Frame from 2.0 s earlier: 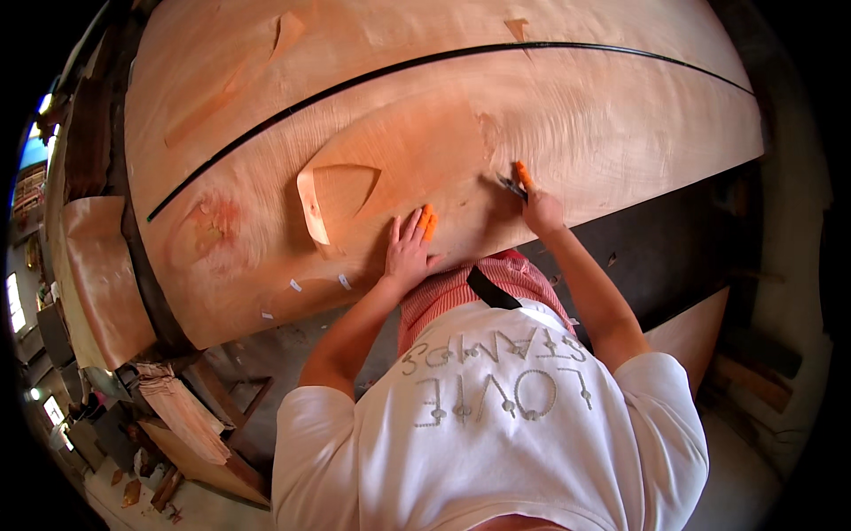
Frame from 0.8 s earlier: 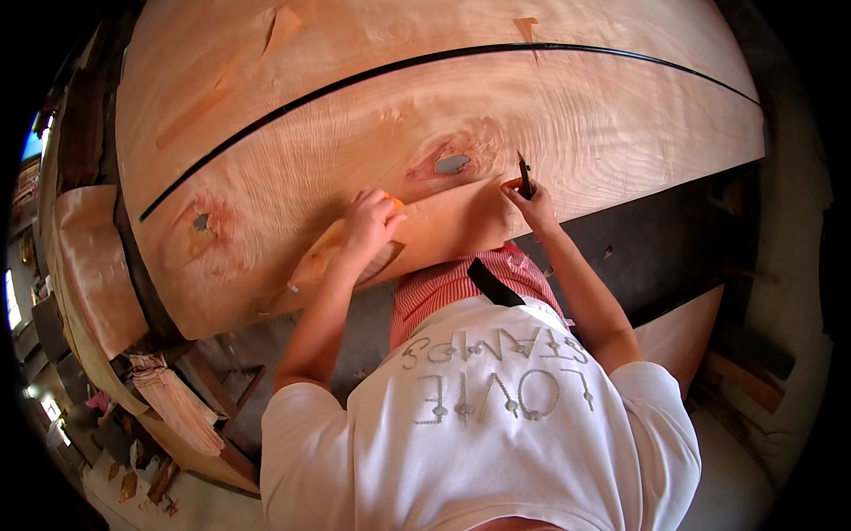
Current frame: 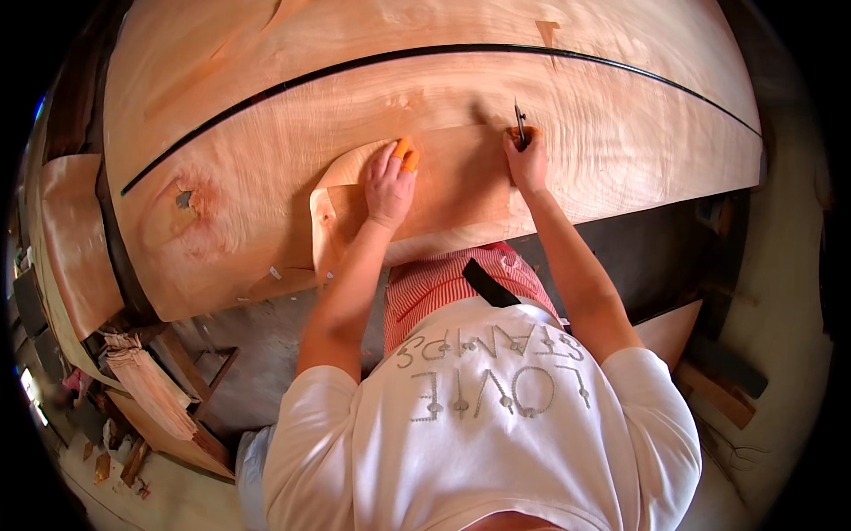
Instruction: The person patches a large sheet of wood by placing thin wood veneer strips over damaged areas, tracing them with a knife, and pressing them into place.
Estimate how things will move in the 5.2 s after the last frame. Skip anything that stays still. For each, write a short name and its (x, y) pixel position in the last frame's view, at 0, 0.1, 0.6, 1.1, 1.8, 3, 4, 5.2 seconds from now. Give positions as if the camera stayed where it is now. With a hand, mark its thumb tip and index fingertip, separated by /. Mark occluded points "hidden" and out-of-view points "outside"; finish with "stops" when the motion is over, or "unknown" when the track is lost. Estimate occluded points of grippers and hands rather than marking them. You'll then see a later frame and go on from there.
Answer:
black knife: (520, 126) (505, 162) (415, 176) (464, 193) (411, 154) (536, 206) (512, 143) (510, 172)
curled veneer strip with cutouts: (423, 192) (423, 194) (411, 204) (421, 200) (412, 198) (430, 194) (413, 211) (388, 93)
left hand: (415, 171)/(411, 155) (413, 181)/(401, 156) (387, 177)/(372, 154) (406, 179)/(370, 156) (411, 177)/(373, 155) (427, 178)/(421, 146) (405, 172)/(395, 136) (465, 219)/(460, 180)
right hand: (507, 138)/(516, 137) (491, 164)/(496, 156) (440, 200)/(431, 195) (502, 197)/(469, 192) (447, 127)/(403, 154) (529, 216)/(539, 193) (498, 163)/(487, 157) (507, 164)/(498, 162)

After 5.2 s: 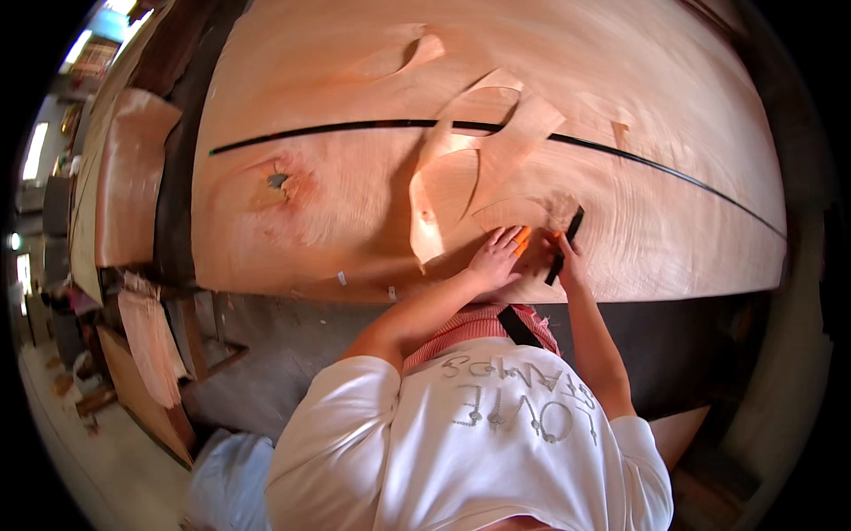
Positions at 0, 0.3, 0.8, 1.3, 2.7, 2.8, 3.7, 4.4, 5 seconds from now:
black knife: (565, 244) (588, 337) (588, 371) (584, 369) (613, 343) (616, 309) (571, 262) (570, 254) (607, 249)
oval veneer patch: (512, 219) (526, 233) (532, 230) (527, 228) stops
white tape piece: hidden hidden hidden hidden (596, 350) (597, 311) (559, 252) (557, 253) (556, 237)
left hand: (521, 277)/(524, 242) (523, 278)/(526, 244) (517, 275)/(525, 240) (516, 276)/(524, 239) (525, 271)/(528, 237) (531, 271)/(534, 238) (539, 258)/(544, 246) (534, 268)/(547, 242) (541, 268)/(550, 240)
right hand: (564, 237)/(557, 234) (577, 345)/(574, 340) (574, 379)/(577, 382) (581, 379)/(570, 381) (606, 358)/(604, 354) (606, 323)/(602, 323) (563, 258)/(557, 261) (557, 257)/(556, 264) (598, 258)/(597, 260)

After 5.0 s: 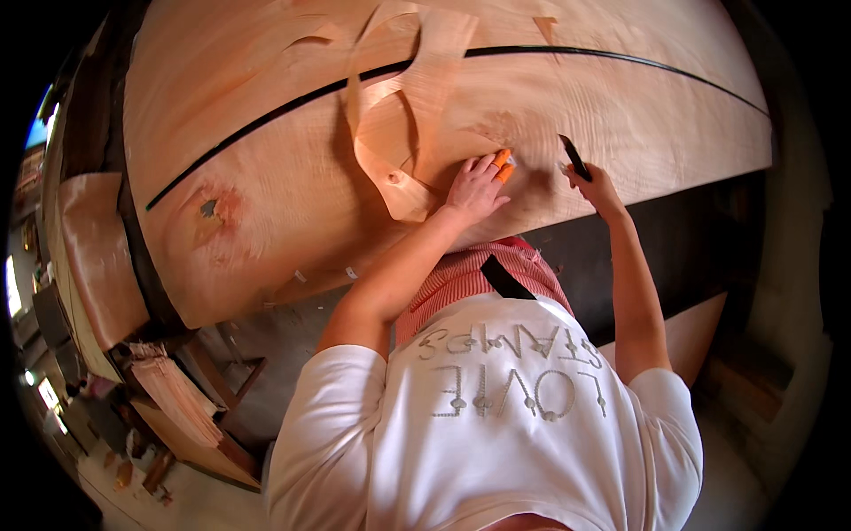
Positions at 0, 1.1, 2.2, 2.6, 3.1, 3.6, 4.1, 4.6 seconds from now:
black knife: (576, 159) (432, 146) (567, 202) (753, 187) hidden hidden hidden (548, 193)
curled veneer strip with cutouts: (406, 93) (406, 93) (391, 112) (411, 121) (514, 212) (514, 212) (514, 212) (482, 209)
left hand: (505, 199)/(506, 165) (422, 195)/(407, 164) (400, 204)/(369, 188) (356, 200)/(354, 198) (357, 210)/(320, 207) (383, 222)/(353, 212) (392, 208)/(361, 196) (457, 201)/(447, 191)
right hand: (567, 172)/(568, 173) (428, 165)/(436, 158) (555, 197)/(550, 194) (742, 189)/(744, 173) unknown

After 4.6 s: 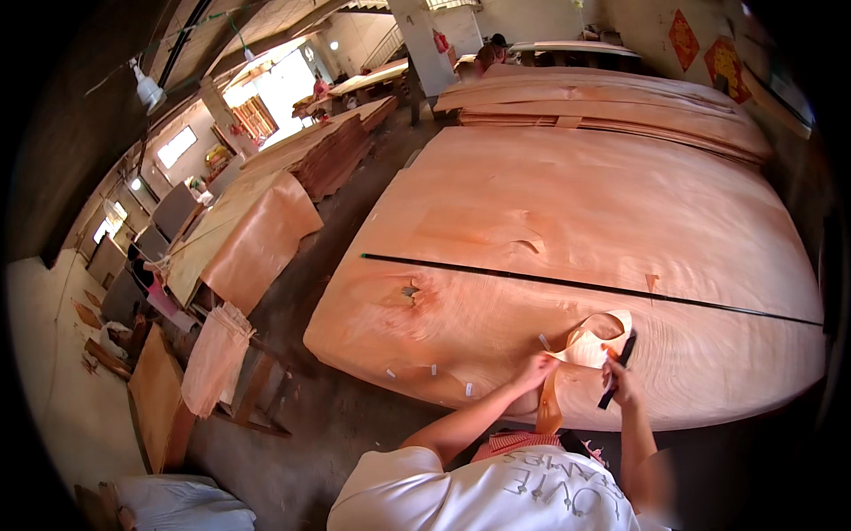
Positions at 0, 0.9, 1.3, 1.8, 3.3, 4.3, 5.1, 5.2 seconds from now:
black knife: (618, 368) (589, 363) (629, 346) (615, 342) (626, 354) (615, 353) (594, 383) (594, 386)
curled veneer strip with cutouts: (580, 350) (586, 313) (606, 331) (588, 317) (573, 338) stops
white tape piece: hidden (565, 353) (597, 334) (590, 327) (603, 337) (603, 336) (578, 370) (579, 374)
left hand: (563, 364)/(559, 360) (559, 345)/(559, 342) (574, 398)/(579, 381) (595, 359)/(599, 332) (595, 351)/(594, 353) (586, 342)/(592, 355) (564, 400)/(570, 376) (565, 399)/(571, 373)
right hand: (616, 361)/(612, 352) (576, 368)/(576, 375) (619, 344)/(615, 349) (608, 336)/(605, 343) (619, 347)/(616, 352) (612, 344)/(608, 349) (582, 384)/(580, 388) (580, 388)/(580, 391)

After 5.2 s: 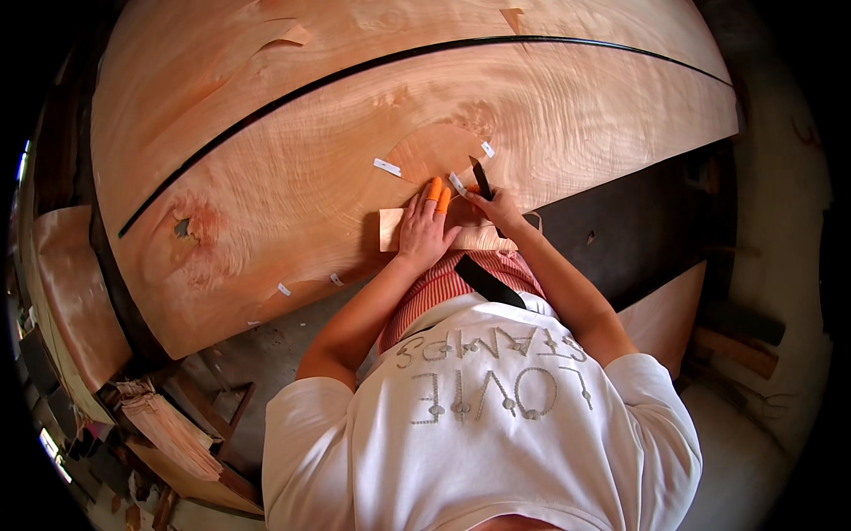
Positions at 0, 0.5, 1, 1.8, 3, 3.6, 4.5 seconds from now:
black knife: (483, 183) (477, 186) (524, 172) (456, 125) (468, 247) (547, 174) (589, 202)
curled veneer strip with cutouts: (459, 235) (459, 235) (459, 235) (459, 235) (423, 246) (511, 181) (549, 236)
white tape piece: hidden hidden (506, 171) (428, 122) (449, 144) stops
left hand: (459, 227)/(447, 191) (456, 226)/(452, 191) (449, 187)/(438, 153) (424, 167)/(410, 135) (348, 170)/(322, 152) (341, 196)/(296, 178) (198, 142)/(199, 141)
right hand: (467, 195)/(467, 195) (465, 201)/(470, 202) (512, 179)/(503, 172) (440, 130)/(443, 132) (465, 265)/(465, 253) (529, 182)/(533, 185) (587, 212)/(601, 191)

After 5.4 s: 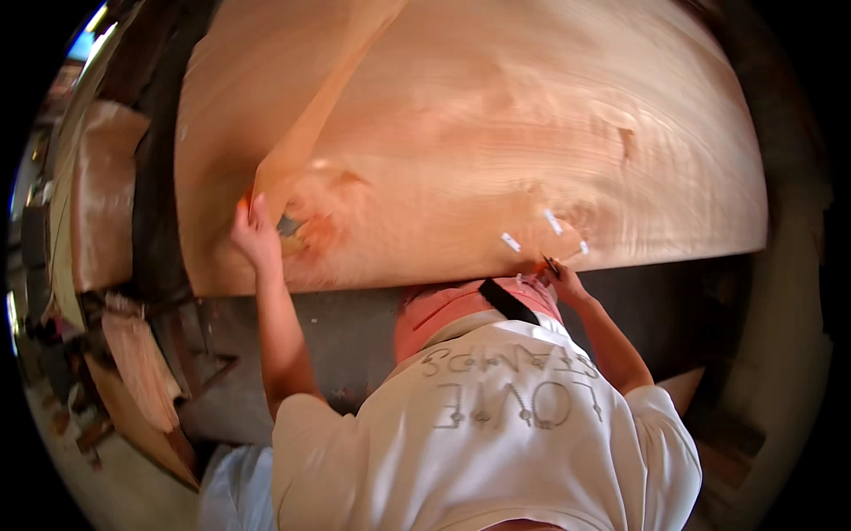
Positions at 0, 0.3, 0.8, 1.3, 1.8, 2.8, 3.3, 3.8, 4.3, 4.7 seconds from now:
black knife: (552, 268) (544, 279) (523, 282) (497, 312) (402, 299) (352, 223) (291, 236) (310, 252) (366, 203) (281, 215)
long veneer strip with one oval hole: (319, 106) (253, 144) (240, 211) (329, 222) (335, 237) (314, 230) (300, 236) (309, 232) (304, 228) (296, 243)
left hand: (257, 198)/(254, 196) (201, 195)/(199, 186) (232, 255)/(226, 232) (325, 265)/(315, 247) (279, 238)/(270, 225) (279, 232)/(265, 214) (254, 231)/(239, 217) (263, 231)/(250, 216) stops
right hand: (544, 270)/(539, 271) (536, 283)/(531, 283) (517, 286)/(510, 286) (491, 313)/(484, 311) (393, 300)/(390, 296) (345, 228)/(355, 227) (301, 252)/(300, 245) (329, 269)/(315, 250) (387, 178)/(360, 205) (302, 190)/(280, 214)

